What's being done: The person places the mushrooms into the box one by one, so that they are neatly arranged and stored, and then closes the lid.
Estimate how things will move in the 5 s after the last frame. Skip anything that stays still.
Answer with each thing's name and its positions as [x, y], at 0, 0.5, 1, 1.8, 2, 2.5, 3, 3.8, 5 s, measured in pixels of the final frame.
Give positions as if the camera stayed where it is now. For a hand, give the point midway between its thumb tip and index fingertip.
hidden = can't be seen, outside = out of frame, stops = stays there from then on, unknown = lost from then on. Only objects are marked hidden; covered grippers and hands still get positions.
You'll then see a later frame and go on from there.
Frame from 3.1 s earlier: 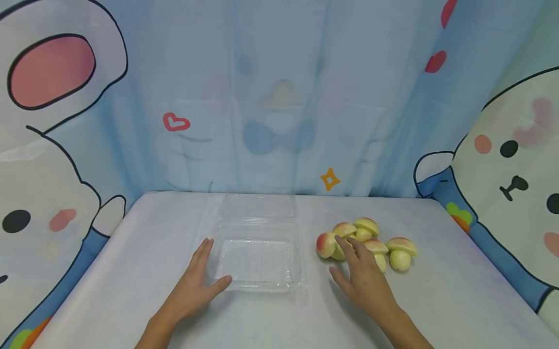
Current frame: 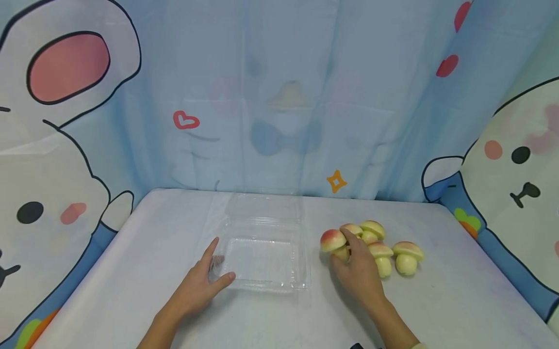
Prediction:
yellow mushroom with red-tipped cap: [335, 244] [332, 239] [326, 233] [313, 229] [308, 227] [297, 227] [287, 228] [269, 231] [248, 232]
right hand: [351, 240] [348, 235] [342, 229] [329, 225] [325, 224] [314, 224] [304, 224] [286, 228] [267, 227]

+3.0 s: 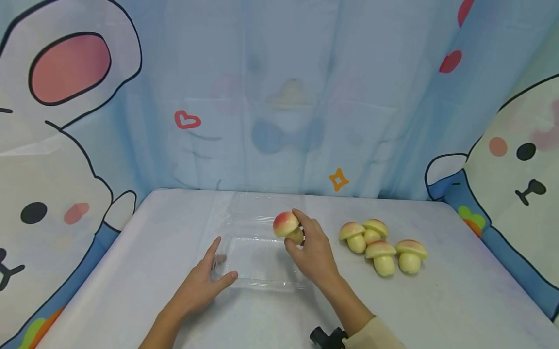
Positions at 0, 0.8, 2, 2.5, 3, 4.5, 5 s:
yellow mushroom with red-tipped cap: [288, 227] [270, 231] [250, 231] [246, 230] [242, 233] [239, 239] [241, 240]
right hand: [306, 223] [288, 227] [268, 227] [266, 226] [261, 229] [259, 234] [265, 231]

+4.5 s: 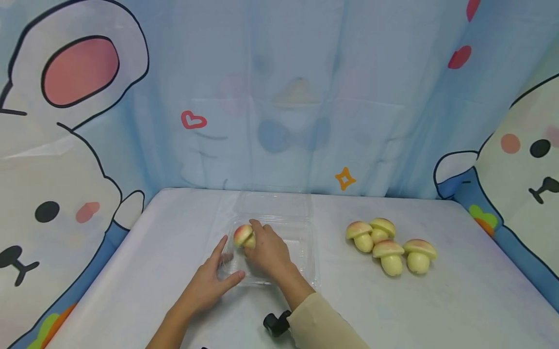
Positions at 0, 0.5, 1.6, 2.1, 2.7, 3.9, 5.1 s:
right hand: [265, 233] [271, 230] [283, 222] [293, 218] [306, 214] [334, 208] [356, 210]

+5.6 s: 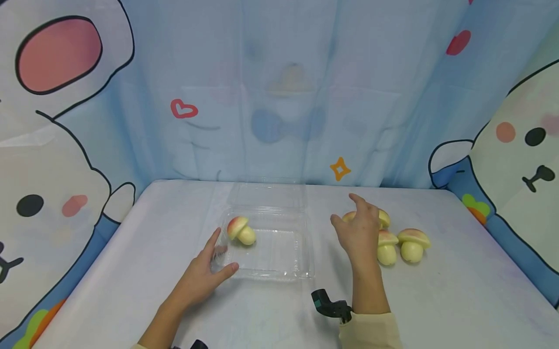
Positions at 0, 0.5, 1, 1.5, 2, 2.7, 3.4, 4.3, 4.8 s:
yellow mushroom with pinkish cap: [354, 226] [354, 226] [354, 226] [353, 226] [347, 227] [341, 226] [340, 225] [341, 215] [338, 212]
right hand: [357, 205] [363, 209] [362, 213] [361, 216] [359, 220] [359, 223] [359, 222] [359, 213] [356, 210]

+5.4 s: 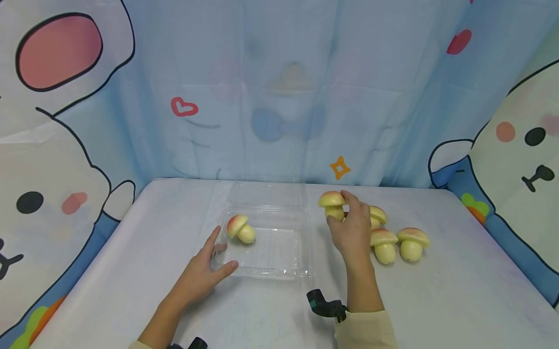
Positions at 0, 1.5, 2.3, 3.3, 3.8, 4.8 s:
yellow mushroom with pinkish cap: [333, 206] [305, 204] [289, 210] [275, 218] [270, 222] [269, 227]
right hand: [351, 203] [323, 202] [307, 208] [292, 216] [288, 219] [287, 224]

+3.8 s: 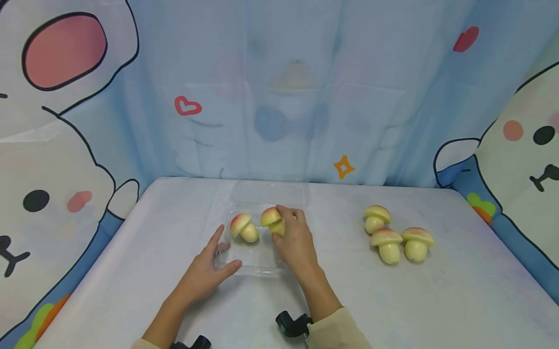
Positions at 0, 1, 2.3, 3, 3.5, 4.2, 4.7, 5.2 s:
right hand: [291, 219] [290, 223] [287, 225] [288, 224] [295, 216] [307, 207] [318, 204] [333, 200]

